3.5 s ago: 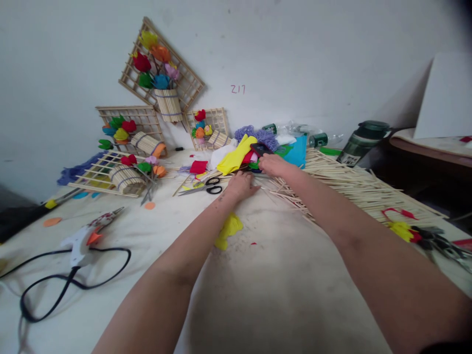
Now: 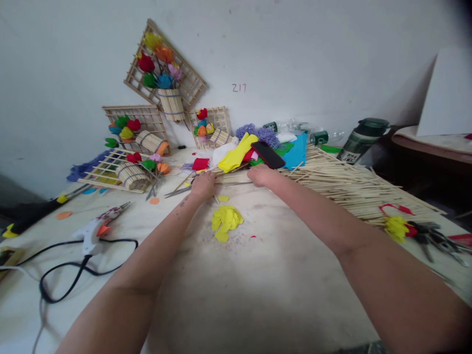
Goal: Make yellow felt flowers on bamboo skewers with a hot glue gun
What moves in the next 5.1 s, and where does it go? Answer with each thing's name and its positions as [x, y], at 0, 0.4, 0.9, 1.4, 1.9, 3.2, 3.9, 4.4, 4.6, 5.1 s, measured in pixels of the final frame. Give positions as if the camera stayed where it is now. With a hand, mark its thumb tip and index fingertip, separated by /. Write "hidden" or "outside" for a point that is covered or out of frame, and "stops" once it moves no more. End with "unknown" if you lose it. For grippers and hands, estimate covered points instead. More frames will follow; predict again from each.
small bunch of short bamboo sticks: [233, 183] [233, 183] [233, 183] [233, 183] [242, 165] [245, 172] [227, 174] [216, 175] [216, 178] [210, 178]
left hand: [213, 184]/[218, 179] [219, 185]/[225, 179] [218, 181]/[226, 174] unknown
right hand: [257, 181]/[252, 179] [256, 181]/[252, 180] [255, 180]/[252, 181] [254, 181]/[252, 183] [258, 170]/[255, 171] [242, 181]/[239, 181] [245, 187]/[243, 188] [253, 182]/[252, 182] [256, 180]/[254, 181] [250, 179]/[248, 183]

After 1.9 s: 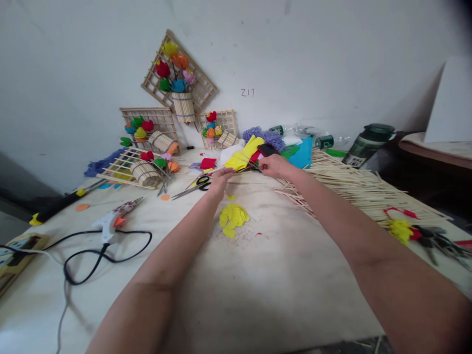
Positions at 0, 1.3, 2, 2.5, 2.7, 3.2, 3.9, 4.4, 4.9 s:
small bunch of short bamboo sticks: [249, 165] [252, 172] [236, 173] [225, 174] [225, 177] [219, 177] stops
left hand: [234, 172]/[233, 169] [257, 159]/[256, 169] [240, 158]/[244, 173] [225, 159]/[232, 173] [221, 159]/[230, 172] [212, 158]/[224, 169] [206, 156]/[219, 165] [206, 159]/[217, 167] [212, 164]/[222, 170]
right hand: [264, 171]/[261, 171] [249, 181]/[246, 181] [252, 187]/[249, 187] [259, 182]/[257, 183] [262, 181]/[260, 182] [256, 180]/[254, 183] [238, 178]/[235, 177] [244, 178]/[240, 180] [251, 180]/[249, 182]

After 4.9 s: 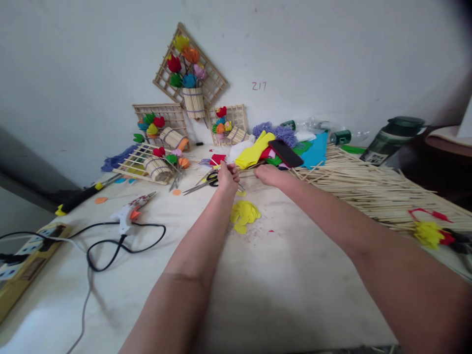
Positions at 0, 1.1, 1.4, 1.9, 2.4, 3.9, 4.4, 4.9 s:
small bunch of short bamboo sticks: [229, 174] [234, 177] [234, 176] [237, 177] [241, 174] [266, 170] [273, 172] [269, 173]
left hand: [222, 160]/[233, 166] [229, 166]/[238, 168] [230, 164]/[239, 168] [236, 164]/[244, 170] [246, 161]/[251, 170] [273, 179]/[270, 181] [241, 174]/[241, 173] [242, 179]/[235, 169]
right hand: [262, 176]/[259, 178] [263, 183]/[261, 185] [262, 183]/[258, 184] [264, 182]/[263, 185] [269, 189]/[268, 188] [262, 170]/[261, 176] [268, 176]/[269, 183] [264, 178]/[266, 185]

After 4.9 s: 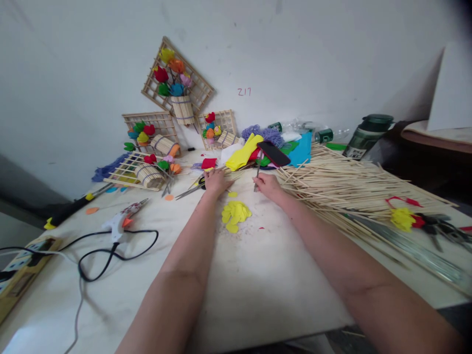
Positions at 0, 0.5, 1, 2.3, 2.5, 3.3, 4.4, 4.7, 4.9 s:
small bunch of short bamboo sticks: [258, 173] [254, 176] [246, 181] [237, 183] hidden hidden hidden hidden hidden
left hand: [233, 181]/[226, 172] [232, 182]/[231, 177] [234, 181]/[231, 175] [218, 192]/[223, 187] [222, 190]/[225, 189] [214, 186]/[215, 182] [129, 219]/[118, 219] [134, 227]/[119, 225] [130, 228]/[118, 225]
right hand: [254, 179]/[256, 185] [253, 180]/[256, 183] [250, 188]/[251, 186] [241, 189]/[239, 188] [244, 193]/[241, 193] [238, 198]/[234, 198] [240, 195]/[238, 190] stops

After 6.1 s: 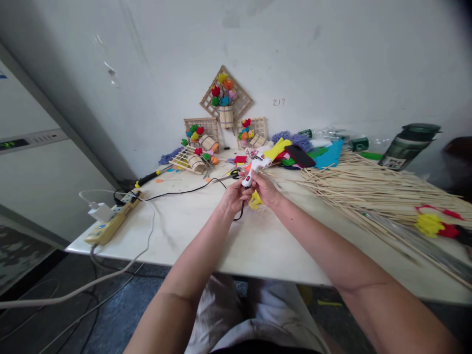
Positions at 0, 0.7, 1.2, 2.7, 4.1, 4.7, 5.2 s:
white hot glue gun: [254, 166] [258, 168] [278, 157] [276, 162] [238, 192] [242, 206] [242, 206]
small yellow felt petal: [256, 184] [256, 184] [256, 184] [256, 184] [238, 163] [256, 173] [261, 179]
left hand: [245, 178]/[249, 180] [249, 181]/[253, 185] [245, 194]/[245, 193] [252, 182]/[249, 181] [239, 165]/[236, 166] [257, 176]/[253, 173] [265, 183]/[263, 180]
right hand: [251, 170]/[244, 174] [247, 175]/[250, 179] [272, 160]/[272, 167] [270, 172]/[275, 168] [244, 197]/[243, 189] [263, 174]/[260, 180] [263, 179]/[263, 180]

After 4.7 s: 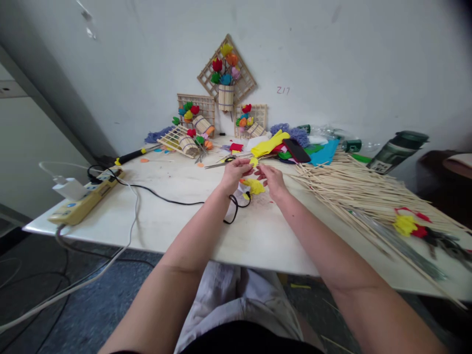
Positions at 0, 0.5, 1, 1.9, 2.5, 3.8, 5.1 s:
left hand: [255, 165]/[250, 162] [262, 173]/[259, 170] [259, 169]/[256, 166] [259, 171]/[257, 163] [257, 167]/[252, 155] [258, 169]/[255, 173] [247, 164]/[248, 169]
right hand: [261, 164]/[257, 170] [260, 169]/[260, 171] [263, 166]/[262, 168] [264, 163]/[262, 162] [264, 161]/[262, 168] [255, 167]/[257, 168] [266, 171]/[270, 170]

